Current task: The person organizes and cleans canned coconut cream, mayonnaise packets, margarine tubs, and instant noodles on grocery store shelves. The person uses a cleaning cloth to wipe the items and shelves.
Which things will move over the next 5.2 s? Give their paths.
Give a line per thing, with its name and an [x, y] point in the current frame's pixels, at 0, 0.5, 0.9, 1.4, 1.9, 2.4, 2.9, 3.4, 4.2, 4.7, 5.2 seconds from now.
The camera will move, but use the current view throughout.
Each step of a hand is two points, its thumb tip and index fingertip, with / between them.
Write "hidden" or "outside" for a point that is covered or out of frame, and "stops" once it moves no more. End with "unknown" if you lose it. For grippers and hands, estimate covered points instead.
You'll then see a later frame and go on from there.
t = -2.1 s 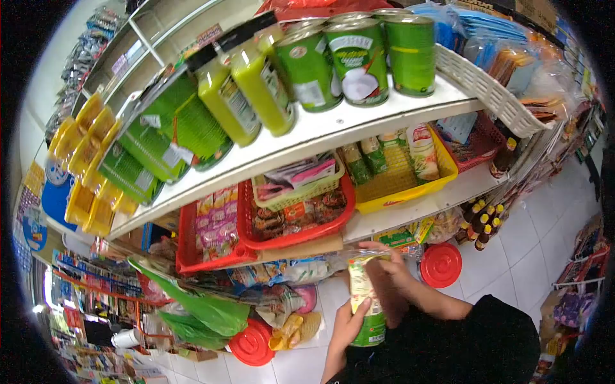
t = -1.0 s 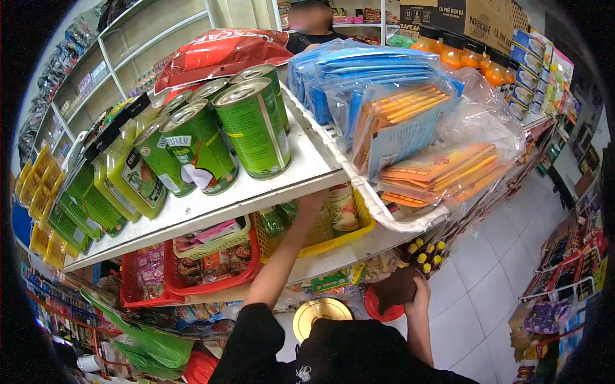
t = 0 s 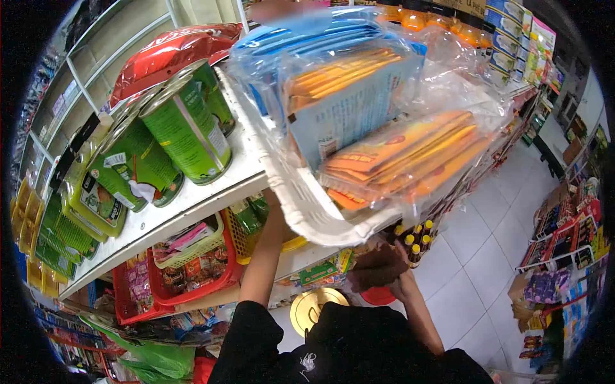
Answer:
brown cleaning cloth: [377, 267] hidden hidden hidden [388, 218] [336, 245] [279, 281] [375, 212] [369, 227] [365, 236] [354, 253]
left hand: [289, 174]/[280, 165] [291, 175]/[282, 165] [293, 173]/[284, 164] [292, 173]/[285, 164] [293, 175]/[287, 168] [307, 173]/[304, 166] [300, 176]/[291, 165] [296, 188]/[287, 179] [295, 174]/[290, 170] [295, 184]/[292, 181] [290, 179]/[285, 178]
right hand: [398, 256]/[393, 242] [379, 217]/[389, 202] [380, 219]/[393, 200] [383, 219]/[403, 199] [383, 221]/[398, 207] [330, 248]/[340, 238] [277, 284]/[273, 271] [367, 216]/[375, 218] [352, 239]/[355, 226] [365, 218]/[368, 212] [343, 232]/[348, 222]

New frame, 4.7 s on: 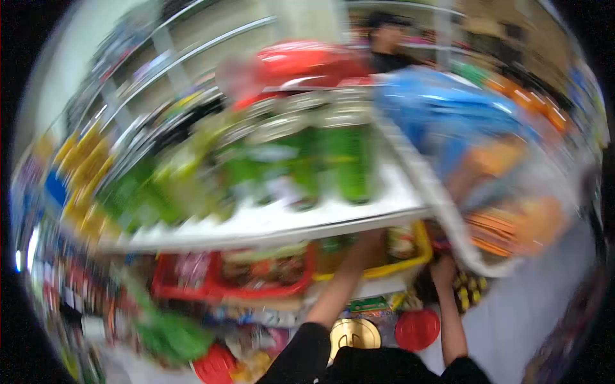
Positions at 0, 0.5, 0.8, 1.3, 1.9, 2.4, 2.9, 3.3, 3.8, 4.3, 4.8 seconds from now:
green and white mayonnaise packet: hidden [370, 206] [370, 228] stops
brown cleaning cloth: [429, 280] [416, 294] [416, 291] [426, 285] [442, 274] [456, 275] [422, 284] [455, 271] [435, 276] [421, 278] [455, 274]
left hand: [383, 217]/[380, 214] [381, 212]/[376, 210] [343, 268]/[338, 255] [346, 279]/[343, 270] [340, 279]/[338, 270] [339, 279]/[339, 271] [340, 282]/[339, 273] [340, 281]/[340, 273] [342, 279]/[342, 270] [340, 281]/[340, 273] [339, 283]/[339, 273]
right hand: [433, 264]/[437, 259] [414, 273]/[419, 264] [414, 272]/[418, 266] [424, 261]/[429, 251] [455, 255]/[457, 244] [466, 259]/[469, 244] [427, 278]/[427, 262] [455, 265]/[459, 253] [439, 274]/[438, 262] [418, 275]/[422, 263] [460, 261]/[464, 249]

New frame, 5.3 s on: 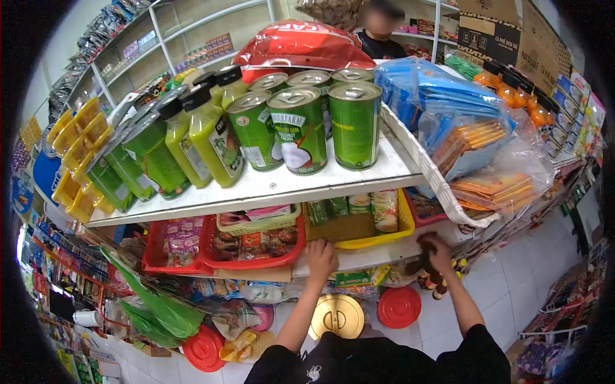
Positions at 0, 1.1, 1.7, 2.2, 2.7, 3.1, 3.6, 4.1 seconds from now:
brown cleaning cloth: [423, 257] [413, 245] [432, 234] [436, 246] [341, 271] [404, 259] [337, 270] [406, 258]
right hand: [432, 251]/[427, 240] [405, 254]/[406, 241] [428, 238]/[430, 236] [447, 233]/[444, 223] [340, 280]/[338, 271] [417, 253]/[417, 241] [334, 282]/[333, 270] [410, 257]/[412, 245]

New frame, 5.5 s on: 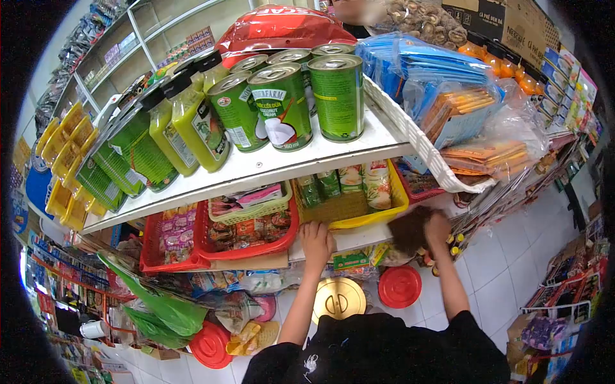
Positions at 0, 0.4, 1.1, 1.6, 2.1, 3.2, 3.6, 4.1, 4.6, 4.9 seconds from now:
brown cleaning cloth: [409, 230] [427, 198] [379, 213] [338, 224] [360, 225] [348, 232] [311, 239] [346, 236] [371, 226] [367, 223]
left hand: [328, 233]/[328, 222] [327, 234]/[326, 222] [328, 231]/[325, 223] [329, 234]/[325, 226] [328, 235]/[326, 226] [298, 214]/[291, 198] stops
right hand: [429, 221]/[432, 218] [435, 197]/[443, 185] [381, 206]/[384, 205] [339, 215]/[346, 212] [360, 220]/[365, 220] [359, 231]/[356, 214] [307, 242]/[313, 231] [357, 231]/[356, 213] [385, 224]/[379, 209] [358, 231]/[359, 227]

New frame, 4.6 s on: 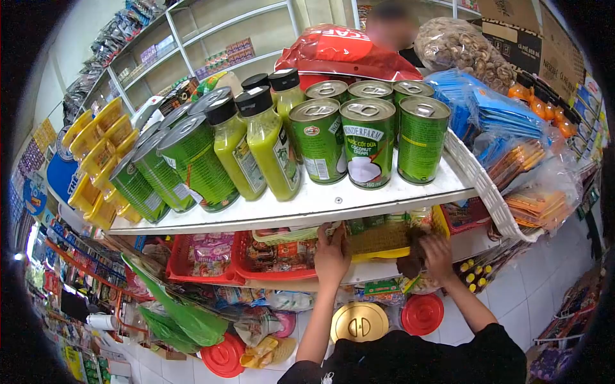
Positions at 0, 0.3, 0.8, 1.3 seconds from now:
brown cleaning cloth: [413, 257] [410, 254] [435, 238] [458, 251]
right hand: [427, 256]/[423, 241] [400, 262]/[402, 257] [446, 251]/[438, 231] [466, 248]/[473, 242]

